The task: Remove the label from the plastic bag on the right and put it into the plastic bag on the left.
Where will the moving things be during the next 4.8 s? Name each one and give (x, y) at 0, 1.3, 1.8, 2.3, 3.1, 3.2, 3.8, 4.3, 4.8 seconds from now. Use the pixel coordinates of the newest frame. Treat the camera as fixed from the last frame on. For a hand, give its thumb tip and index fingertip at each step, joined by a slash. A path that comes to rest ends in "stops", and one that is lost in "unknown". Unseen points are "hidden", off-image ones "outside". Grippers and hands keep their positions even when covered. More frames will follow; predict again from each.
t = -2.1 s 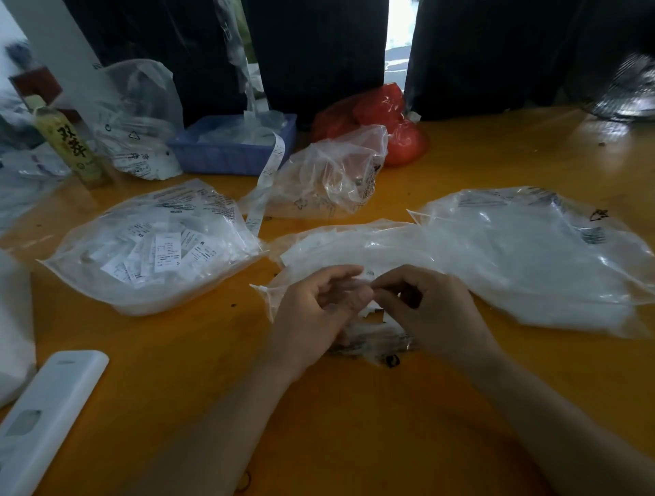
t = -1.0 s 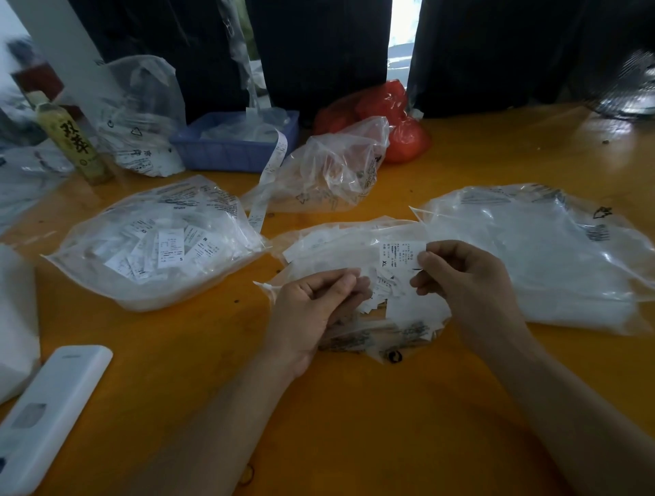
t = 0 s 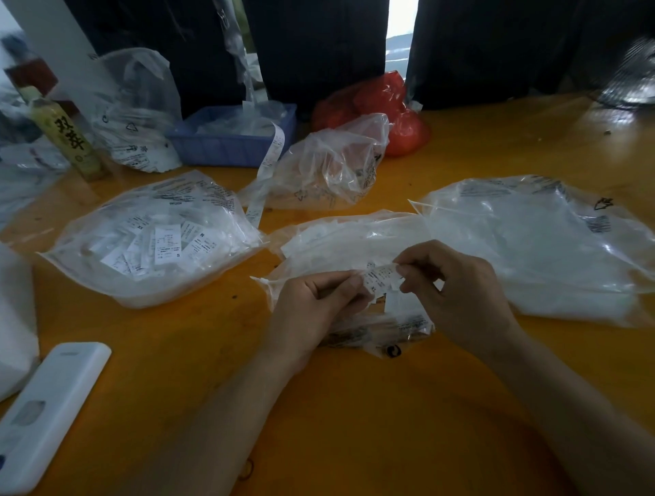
white printed label: (383, 278) (229, 228) hidden hidden (124, 240) stops
small clear plastic sleeve: (372, 280) (229, 228) hidden hidden (124, 240) stops
small clear plastic sleeve: hidden hidden hidden hidden (426, 238) (390, 262) (369, 278) (372, 284) (331, 275)
left hand: (360, 276)/(368, 269) (215, 226)/(214, 208) (178, 238)/(158, 237) (209, 227)/(198, 228) (367, 267)/(367, 248) (386, 279)/(379, 250) (363, 273)/(362, 269) (362, 285)/(362, 278) (349, 265)/(349, 270)
right hand: (402, 270)/(398, 260) (413, 257)/(414, 255) (434, 244)/(432, 242) (542, 258)/(533, 268) (452, 224)/(441, 232) (411, 254)/(404, 253) (385, 270)/(382, 284) (385, 271)/(384, 285) (380, 283)/(386, 252)

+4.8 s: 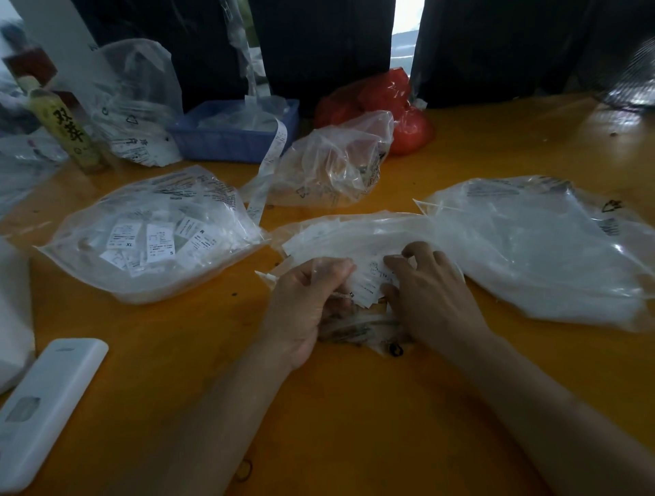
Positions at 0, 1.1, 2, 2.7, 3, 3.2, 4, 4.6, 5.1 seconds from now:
white printed label: hidden hidden (408, 263) (398, 274) (399, 278) (396, 279) (364, 285) (357, 259) (118, 236)
small clear plastic sleeve: (334, 274) (345, 277) (349, 277) (350, 275) (351, 281) (353, 282) (359, 285) (357, 259) (118, 236)
left hand: (353, 264)/(352, 270) (360, 273)/(359, 269) (350, 275)/(350, 262) (348, 272)/(346, 262) (354, 277)/(352, 268) (357, 276)/(356, 269) (365, 276)/(366, 267) (334, 261)/(332, 232) (189, 240)/(163, 247)
right hand: (383, 283)/(389, 252) (412, 262)/(417, 260) (399, 260)/(395, 267) (390, 271)/(391, 269) (386, 276)/(391, 276) (385, 279)/(384, 273) (381, 279)/(378, 270) (396, 267)/(397, 263) (398, 272)/(393, 264)

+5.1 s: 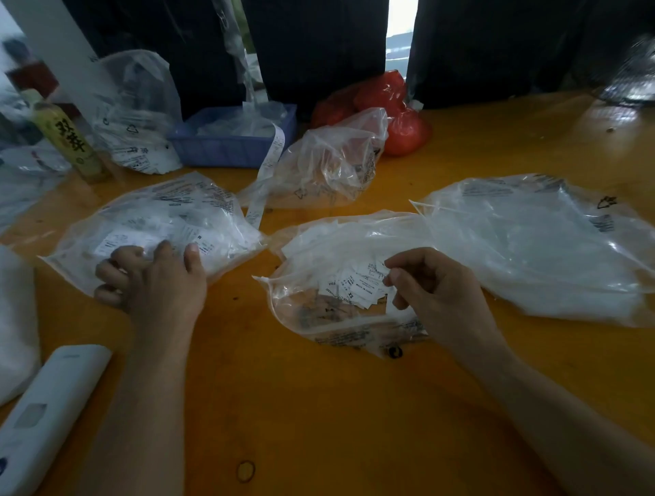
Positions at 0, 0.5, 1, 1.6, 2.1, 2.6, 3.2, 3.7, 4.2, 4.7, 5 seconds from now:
small clear plastic sleeve: hidden hidden hidden (375, 277) (373, 280) (343, 279) (345, 270) (340, 266) (337, 269) (343, 275) (342, 273)
left hand: (189, 246)/(164, 253) (195, 230)/(171, 228) (291, 242)/(299, 240) (373, 286)/(379, 282) (360, 275)/(364, 281) (341, 273)/(335, 262) (345, 269)/(352, 263) (339, 262)/(346, 254) (333, 263)/(337, 249) (341, 270)/(343, 257) (339, 264)/(347, 257)
right hand: (395, 272)/(389, 265) (528, 242)/(514, 224) (518, 215)/(510, 214) (381, 278)/(379, 272) (384, 269)/(390, 295) (406, 267)/(399, 260) (366, 291)/(378, 253) (366, 292)/(377, 250) (376, 291)/(373, 293) (410, 252)/(400, 252) (397, 266)/(403, 258)

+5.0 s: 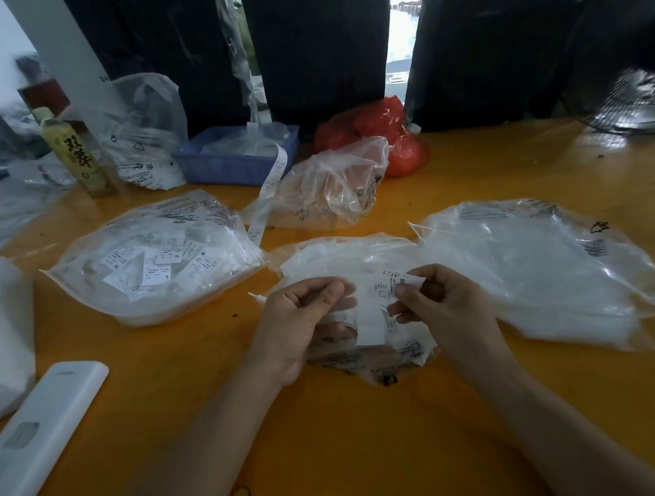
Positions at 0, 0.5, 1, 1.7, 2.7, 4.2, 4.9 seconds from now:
white printed label: (400, 284) (389, 290) (407, 260) (379, 287) (388, 283) (378, 301) (367, 302)
small clear plastic sleeve: (343, 294) (342, 294) (345, 299) (351, 298) (356, 300) (359, 308) (361, 304)
left hand: (339, 285)/(348, 277) (339, 286)/(345, 276) (345, 291)/(350, 278) (349, 292)/(354, 280) (352, 295)/(358, 280) (350, 292)/(357, 280) (359, 295)/(364, 284)
right hand: (397, 287)/(403, 278) (392, 294)/(393, 292) (414, 273)/(402, 281) (393, 287)/(399, 304) (401, 280)/(405, 302) (386, 298)/(399, 313) (380, 303)/(376, 291)

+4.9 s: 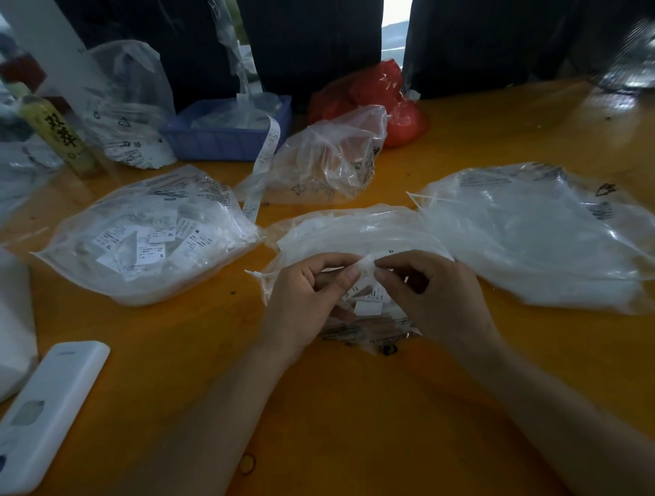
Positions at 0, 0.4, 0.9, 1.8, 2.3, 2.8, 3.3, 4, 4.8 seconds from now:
white printed label: (364, 269) (361, 268) (358, 265) (177, 241) (120, 234) (143, 247) stops
small clear plastic sleeve: (358, 272) (356, 271) (358, 265) (177, 241) (120, 234) (143, 247) stops
small clear plastic sleeve: hidden hidden hidden hidden hidden hidden hidden (371, 268) (321, 263)
left hand: (357, 266)/(362, 255) (357, 264)/(360, 253) (351, 265)/(353, 252) (180, 244)/(154, 238) (187, 226)/(170, 234) (244, 226)/(248, 236) (312, 238)/(321, 244) (356, 262)/(368, 262) (325, 255)/(324, 257)
right hand: (379, 273)/(374, 262) (372, 277)/(380, 264) (385, 263)/(392, 264) (417, 245)/(421, 242) (515, 238)/(499, 219) (527, 241)/(514, 206) (496, 203)/(492, 208) (387, 263)/(376, 257) (367, 304)/(363, 277)

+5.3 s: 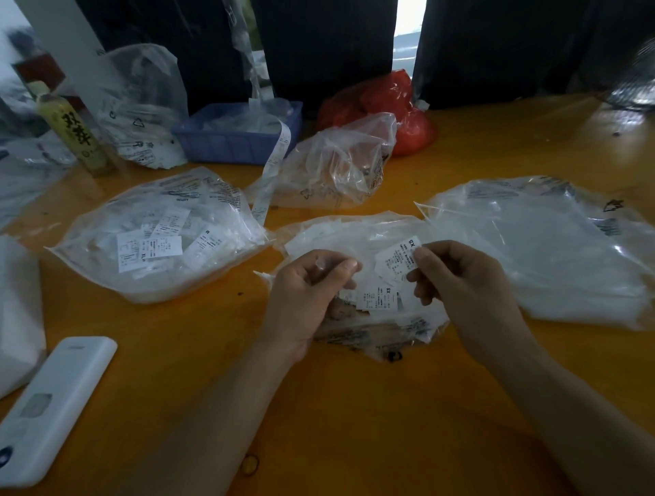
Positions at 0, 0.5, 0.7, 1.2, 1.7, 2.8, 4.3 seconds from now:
white printed label: (400, 257) (426, 249) (425, 248) (398, 264) (390, 273) (401, 265) (386, 278)
small clear plastic sleeve: (343, 270) (361, 275) (366, 279) (369, 285) stops
left hand: (350, 263)/(352, 263) (362, 269)/(363, 268) (367, 273)/(370, 266) (376, 286)/(377, 274) (375, 292)/(376, 284) (374, 283)/(374, 276) (371, 284)/(363, 278)
right hand: (419, 252)/(411, 259) (423, 256)/(429, 258) (431, 246)/(432, 253) (404, 266)/(408, 255) (397, 276)/(397, 267) (411, 263)/(413, 256) (406, 277)/(400, 271)

